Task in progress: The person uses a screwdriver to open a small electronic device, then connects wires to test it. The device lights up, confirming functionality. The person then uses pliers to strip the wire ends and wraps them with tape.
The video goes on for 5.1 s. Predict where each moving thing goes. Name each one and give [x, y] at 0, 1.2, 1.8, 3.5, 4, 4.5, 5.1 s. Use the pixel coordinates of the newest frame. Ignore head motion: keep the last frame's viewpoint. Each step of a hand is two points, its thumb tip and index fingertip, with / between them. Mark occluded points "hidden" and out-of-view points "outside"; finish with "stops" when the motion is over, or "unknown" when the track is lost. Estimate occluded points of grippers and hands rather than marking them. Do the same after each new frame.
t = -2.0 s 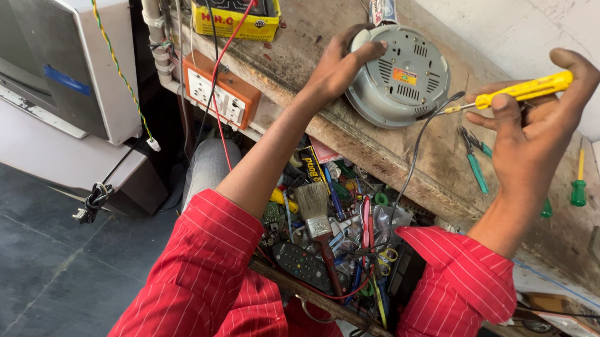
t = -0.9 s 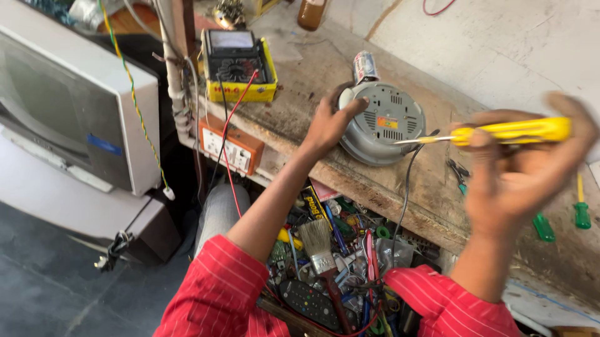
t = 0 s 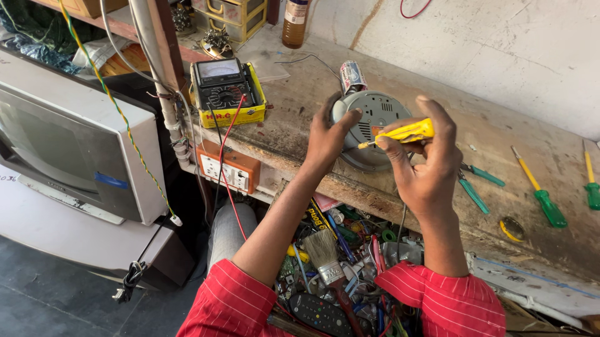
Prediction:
grey dome-shaped electronic device: [368, 124] [384, 146] [406, 137] hidden [313, 128] stops
yellow-handled screwdriver: [401, 135] [597, 155] outside [329, 245] [334, 277] [300, 279] [300, 279]
black power plug with cord: hidden hidden hidden hidden hidden [352, 253] [347, 308]
left hand: [356, 112]/[341, 94] [417, 162]/[391, 117] [439, 175]/[479, 131] unknown
right hand: [381, 138]/[422, 97] outside outside [395, 253]/[374, 258] [369, 300]/[357, 283] [409, 328]/[418, 292] outside

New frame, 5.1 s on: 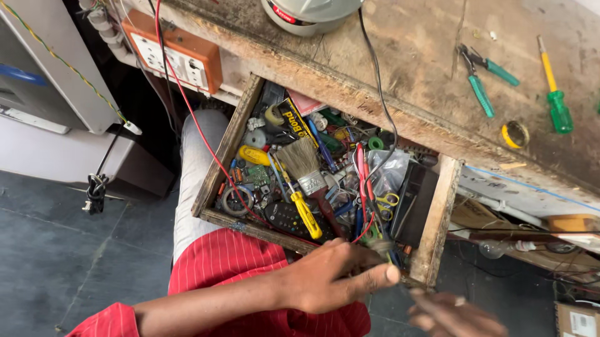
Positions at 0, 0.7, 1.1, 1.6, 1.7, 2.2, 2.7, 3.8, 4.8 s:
grey dome-shaped electronic device: [309, 11] [309, 11] [309, 11] [309, 11] [309, 11] [309, 11] [309, 11] [309, 11] outside
black power plug with cord: [380, 249] [133, 56] [137, 67] [140, 76] [137, 74] [143, 75] [132, 60] hidden [117, 53]
left hand: [384, 281]/[376, 282] [122, 156]/[117, 126] outside [98, 60]/[113, 79] [70, 49]/[80, 64] [88, 60]/[122, 77] [73, 40]/[97, 63] outside/[30, 13] outside
right hand: [425, 309]/[418, 286] [352, 316]/[340, 294] [289, 298]/[278, 277] [280, 255]/[273, 247] [278, 258]/[272, 249] [274, 259]/[267, 251] [263, 260]/[257, 252] [260, 254]/[254, 247] outside

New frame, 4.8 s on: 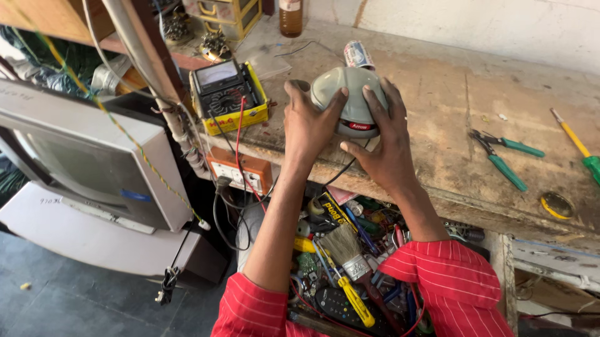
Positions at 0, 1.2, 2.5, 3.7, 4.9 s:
grey dome-shaped electronic device: [349, 101] [355, 101] [337, 106] [324, 104] [317, 116]
left hand: [345, 91]/[304, 85] [377, 139]/[378, 112] [329, 115]/[332, 108] [288, 103]/[324, 108] [276, 100]/[293, 100]
right hand: [342, 150]/[367, 90] [363, 141]/[379, 92] [330, 138]/[340, 106] [318, 141]/[336, 96] [305, 152]/[313, 130]

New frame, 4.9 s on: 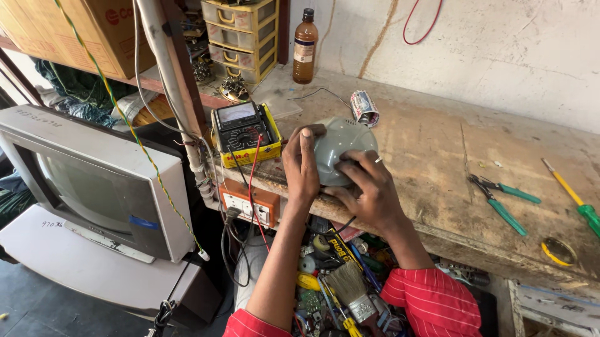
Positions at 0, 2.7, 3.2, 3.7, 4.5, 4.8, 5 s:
grey dome-shaped electronic device: [343, 150] [327, 139] stops
left hand: [305, 130]/[320, 132] [316, 185]/[298, 135] outside/[416, 320] [430, 292]/[452, 193] [280, 286]/[316, 216] [232, 194]/[237, 115] [306, 147]/[318, 130]

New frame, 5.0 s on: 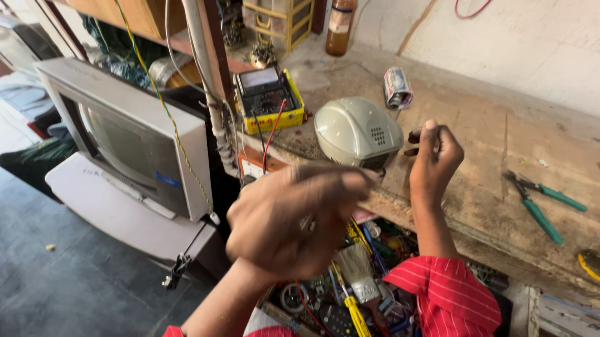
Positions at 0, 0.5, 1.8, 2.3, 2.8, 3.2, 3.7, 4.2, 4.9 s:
test bulb in printed cardboard sleeve: [397, 88] hidden [393, 115] [434, 151] [429, 159] stops
thin test lead wire: [356, 64] [319, 16] [262, 90] [374, 174] [375, 177] [372, 176] [368, 176] [364, 177] [370, 175]
left hand: [357, 172]/[370, 158] [308, 126]/[296, 112] [351, 169]/[347, 158] [382, 189]/[384, 196] [370, 189]/[372, 200] [374, 187]/[379, 188] [366, 185]/[369, 195] [371, 188]/[368, 193] [372, 187]/[372, 191]
right hand: [430, 124]/[416, 137] [359, 59]/[357, 49] [384, 130]/[390, 126] [389, 193]/[389, 193] [400, 188]/[399, 179] [395, 190]/[392, 184] [396, 186]/[396, 190] [394, 188]/[396, 193] [403, 187]/[405, 190]

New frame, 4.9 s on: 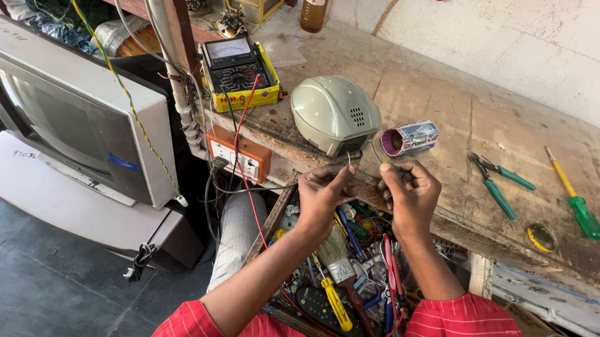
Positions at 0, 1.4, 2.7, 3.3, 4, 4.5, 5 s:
thin test lead wire: [371, 150] [354, 155] [356, 155] [348, 157] [355, 153] [350, 159] [349, 158]
right hand: [385, 168]/[387, 171] [368, 166]/[370, 172] [364, 164]/[370, 168] [352, 163]/[358, 166] [359, 162]/[364, 157] [358, 166]/[361, 165] [352, 167]/[354, 164]

